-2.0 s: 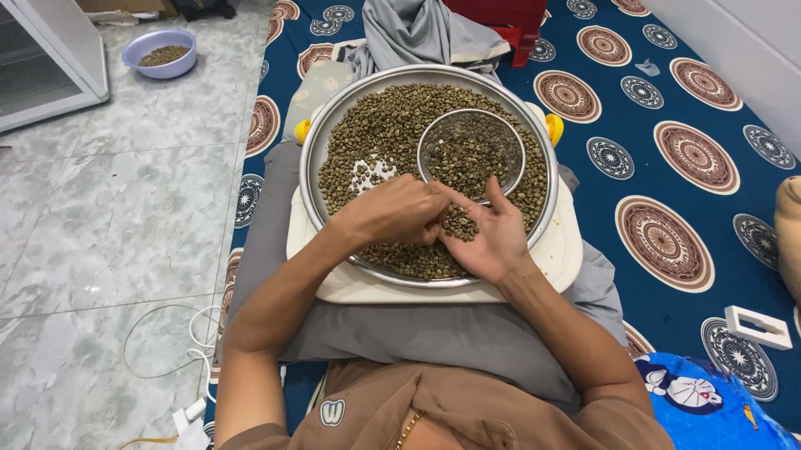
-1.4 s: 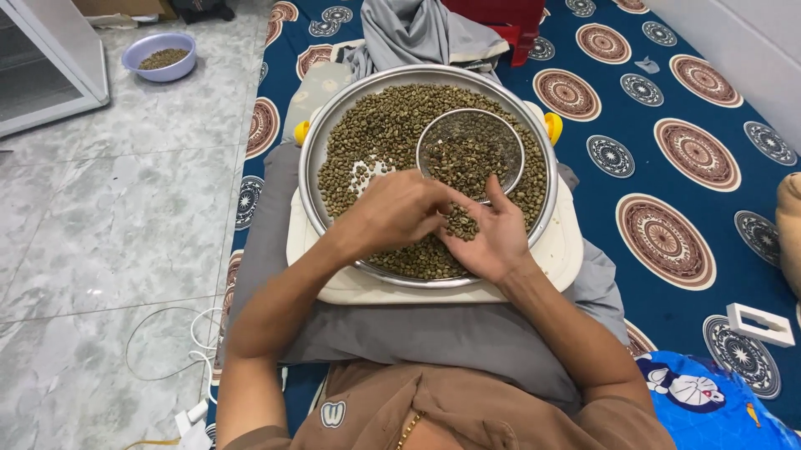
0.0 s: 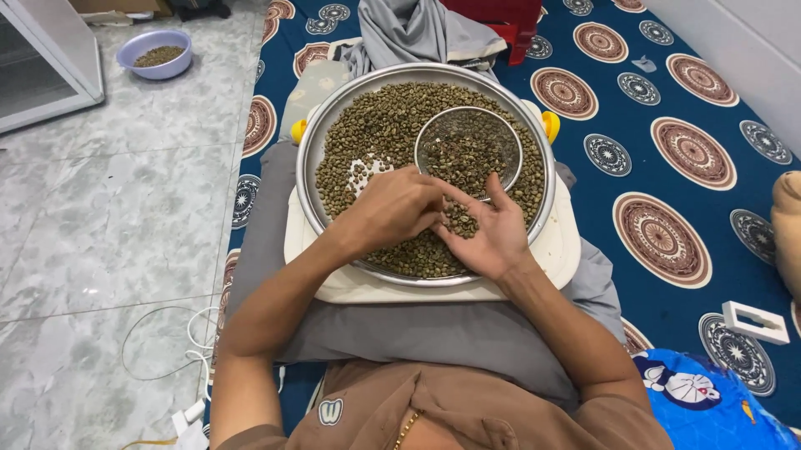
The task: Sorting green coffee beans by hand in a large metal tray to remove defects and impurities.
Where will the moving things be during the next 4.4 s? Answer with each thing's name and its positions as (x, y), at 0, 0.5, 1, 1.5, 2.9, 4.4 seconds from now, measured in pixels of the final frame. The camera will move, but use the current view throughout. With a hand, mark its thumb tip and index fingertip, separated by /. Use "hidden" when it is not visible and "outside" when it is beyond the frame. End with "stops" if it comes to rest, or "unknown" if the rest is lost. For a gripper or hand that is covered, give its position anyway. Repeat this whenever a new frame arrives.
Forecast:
left hand: (434, 212)/(434, 213) (443, 203)/(442, 200) (441, 209)/(437, 205) (462, 229)/(463, 224) (456, 223)/(466, 223) (422, 231)/(423, 232)

